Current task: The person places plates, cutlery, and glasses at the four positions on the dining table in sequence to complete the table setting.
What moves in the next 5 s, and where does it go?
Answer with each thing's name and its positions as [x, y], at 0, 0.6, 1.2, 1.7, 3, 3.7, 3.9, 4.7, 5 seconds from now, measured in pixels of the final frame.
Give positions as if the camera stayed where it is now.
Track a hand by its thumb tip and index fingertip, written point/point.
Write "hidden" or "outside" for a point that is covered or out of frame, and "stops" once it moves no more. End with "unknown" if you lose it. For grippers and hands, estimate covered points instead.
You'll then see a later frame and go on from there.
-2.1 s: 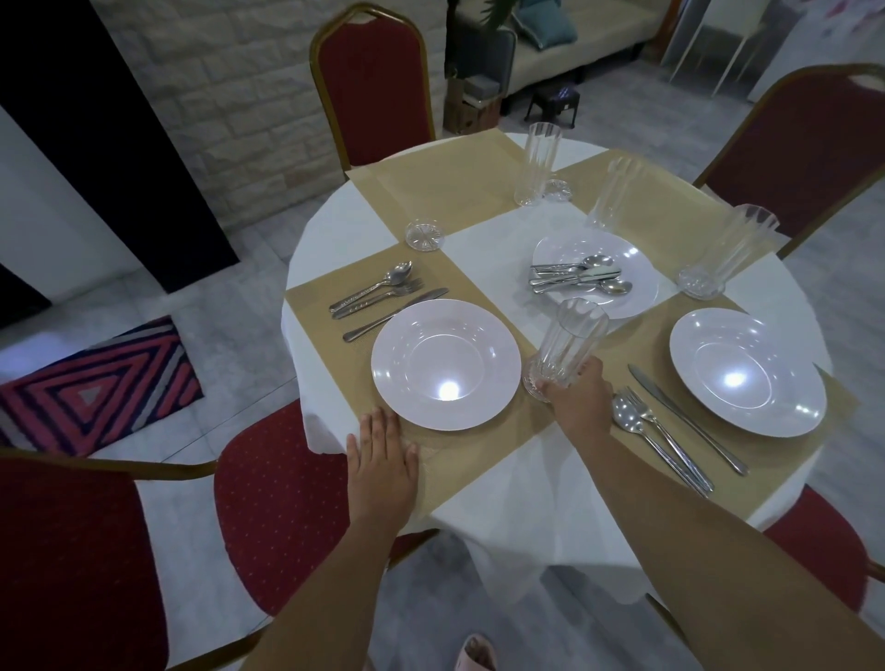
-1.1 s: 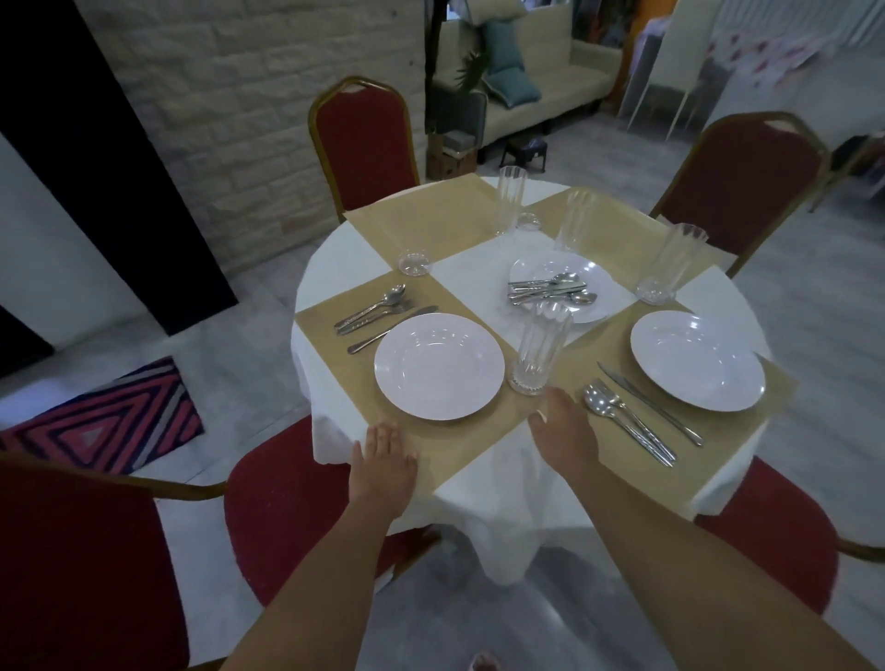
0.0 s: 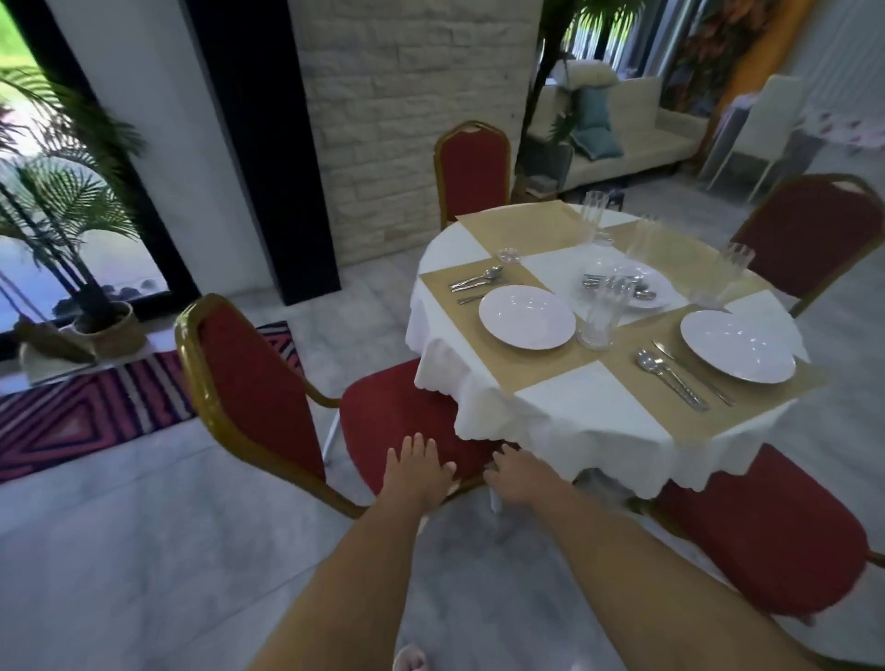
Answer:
left hand: [448, 459]/[427, 436] [287, 575]/[259, 555] [59, 595]/[36, 587] outside [78, 288]/[83, 285] [212, 225]/[217, 228] [240, 213]/[244, 214] [341, 188]/[350, 191] [383, 187]/[393, 191]
right hand: [489, 468]/[497, 471] [337, 563]/[345, 544] [123, 568]/[155, 541] [46, 502]/[79, 475] [116, 286]/[136, 289] [236, 233]/[246, 243] [261, 225]/[276, 235] [356, 207]/[365, 215] [394, 207]/[407, 216]

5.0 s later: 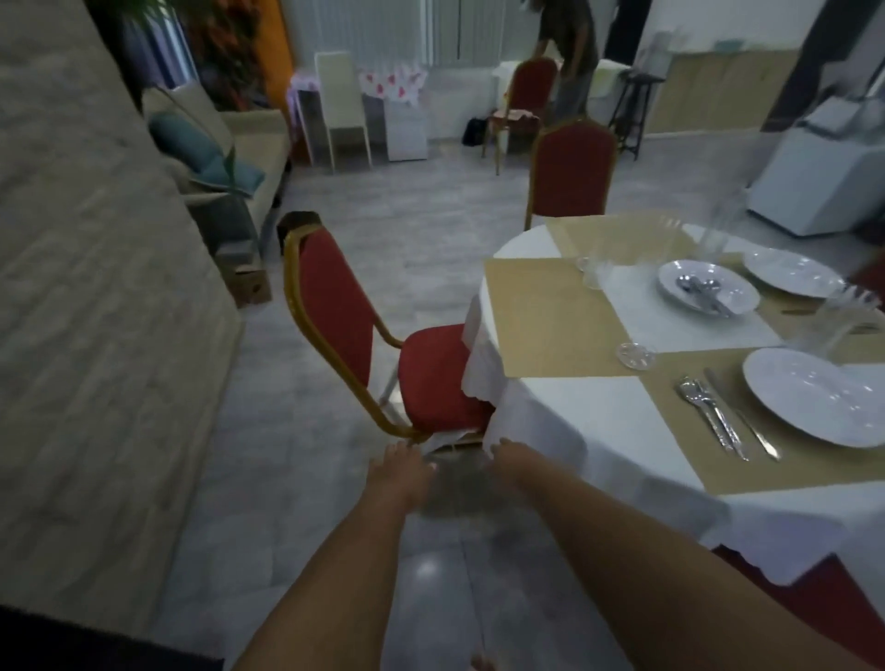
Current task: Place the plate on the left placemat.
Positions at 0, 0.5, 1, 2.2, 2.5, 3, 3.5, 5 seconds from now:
empty white plate: hidden hidden hidden hidden hidden hidden [745, 289] [759, 253]
white plate with cutlery: [708, 288] [708, 288] [708, 288] [708, 288] [704, 284] [703, 292] [685, 282] [678, 283]
left hand: [431, 463]/[414, 447] [492, 369]/[482, 356] [541, 306]/[535, 303] [667, 284]/[655, 271] [668, 286]/[654, 272] [661, 289]/[651, 285] [641, 292]/[643, 290] [641, 288]/[630, 286]
right hand: [483, 467]/[493, 452] [529, 377]/[539, 374] [581, 325]/[593, 330] [753, 311]/[751, 319] [742, 317]/[744, 310] [737, 319]/[736, 338] [759, 321]/[750, 319] [817, 268]/[813, 271]

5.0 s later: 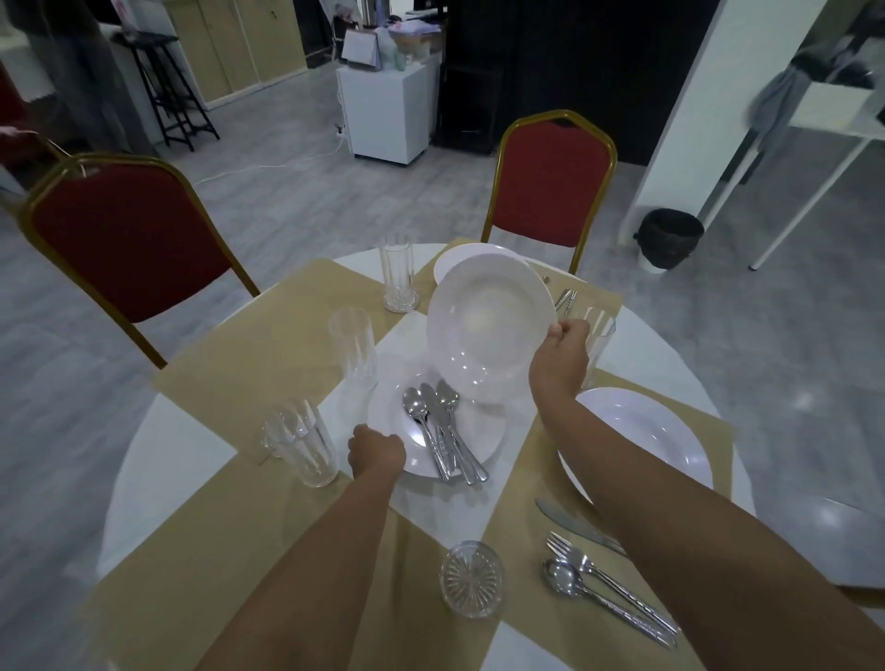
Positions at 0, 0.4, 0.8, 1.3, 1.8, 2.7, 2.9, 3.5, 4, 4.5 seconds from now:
empty white plate: [489, 327] [460, 374] [472, 406] [472, 444] [429, 537] [341, 614] [346, 614] [353, 611] [367, 603] [371, 602]
white plate with cutlery: [436, 422] [420, 431] stops
left hand: [389, 441]/[369, 433] [405, 389]/[381, 379] [399, 406]/[390, 391] [387, 469]/[382, 442] [307, 594]/[320, 539] [205, 668]/[224, 627] [208, 660]/[234, 614] [226, 653]/[247, 576] [243, 638]/[263, 562] [246, 635]/[266, 560]
right hand: [563, 327]/[558, 328] [541, 361]/[535, 363] [555, 407]/[548, 394] [529, 462]/[545, 434] [466, 595]/[504, 550] outside/[403, 634] outside/[392, 634] outside/[422, 658] outside/[436, 649] outside/[429, 665]

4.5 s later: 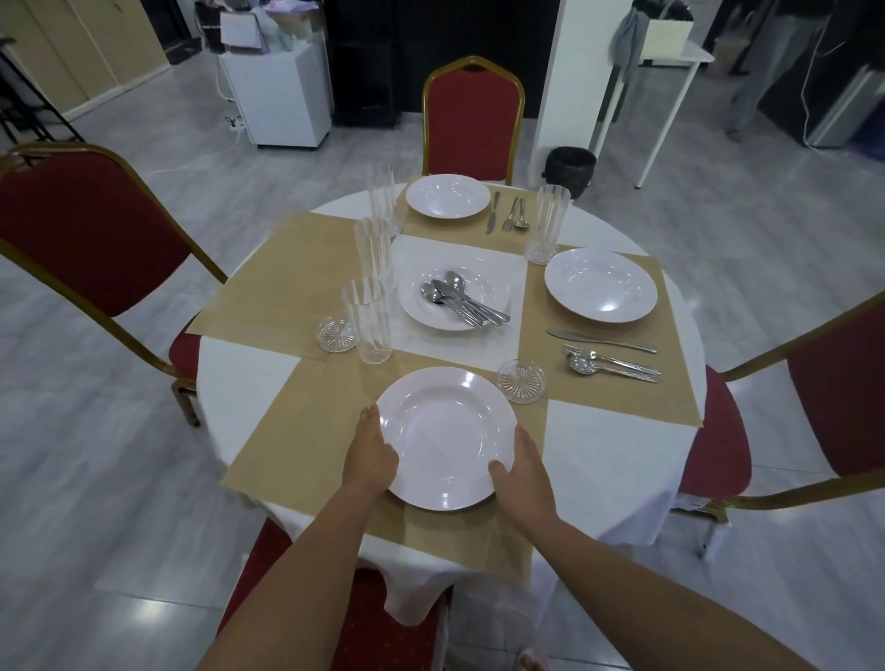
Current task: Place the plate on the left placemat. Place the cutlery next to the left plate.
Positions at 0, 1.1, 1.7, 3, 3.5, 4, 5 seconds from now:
left hand: [377, 449]/[370, 404] [376, 446]/[365, 403] [377, 444]/[364, 403] [421, 376]/[416, 357] [457, 310]/[450, 315] [461, 305]/[455, 312] [446, 315]/[447, 315]
right hand: [497, 461]/[515, 423] [497, 459]/[510, 415] [495, 460]/[508, 417] [536, 350]/[528, 342] [512, 294]/[503, 298] [482, 302]/[485, 301] [495, 296]/[490, 302]

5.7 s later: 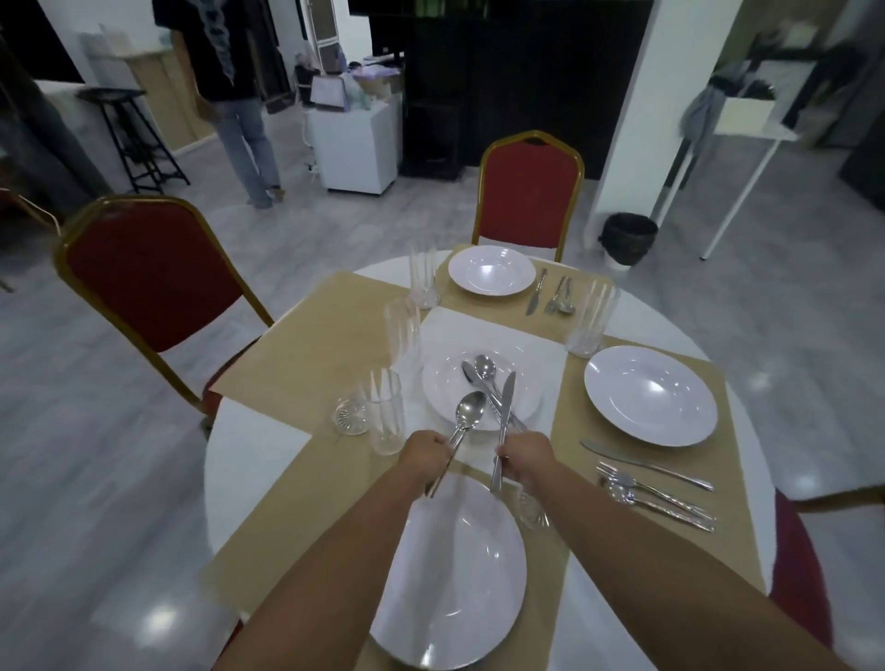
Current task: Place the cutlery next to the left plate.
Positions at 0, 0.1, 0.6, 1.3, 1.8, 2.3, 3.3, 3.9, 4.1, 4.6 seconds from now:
silver table knife: [503, 430] [497, 443] [451, 505] [354, 538] [316, 544] [313, 545] [341, 530] [350, 525] stops
silver spoon: [456, 437] [449, 451] [398, 504] [296, 531] [248, 546] [238, 546] [293, 537] stops
silver fork: [454, 445] [446, 458] [396, 517] [295, 541] [247, 556] [237, 556] [294, 547] stops
left hand: [447, 451]/[455, 456] [439, 464]/[447, 469] [395, 519]/[393, 525] [297, 543]/[291, 552] [242, 566]/[244, 566] [234, 557]/[240, 561] [291, 547]/[298, 547] stops
right hand: [500, 448]/[500, 442] [494, 469]/[496, 461] [444, 531]/[442, 528] [345, 568]/[340, 562] [313, 559]/[314, 561] [315, 561]/[325, 545] [307, 575]/[340, 542] [305, 585]/[343, 543] stops

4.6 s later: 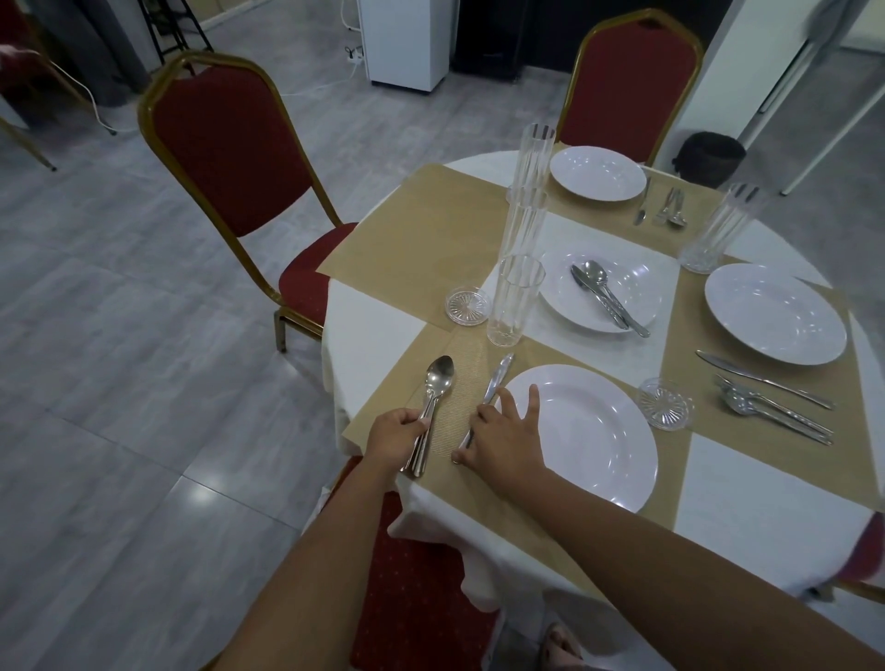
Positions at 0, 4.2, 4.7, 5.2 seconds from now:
silver table knife: [484, 404] [475, 425] stops
silver spoon: [427, 411] [445, 384] stops
silver fork: [429, 419] hidden hidden [459, 397]
left hand: [427, 419]/[428, 417] [443, 394]/[440, 390] [443, 394]/[441, 390] [437, 385]/[435, 383]

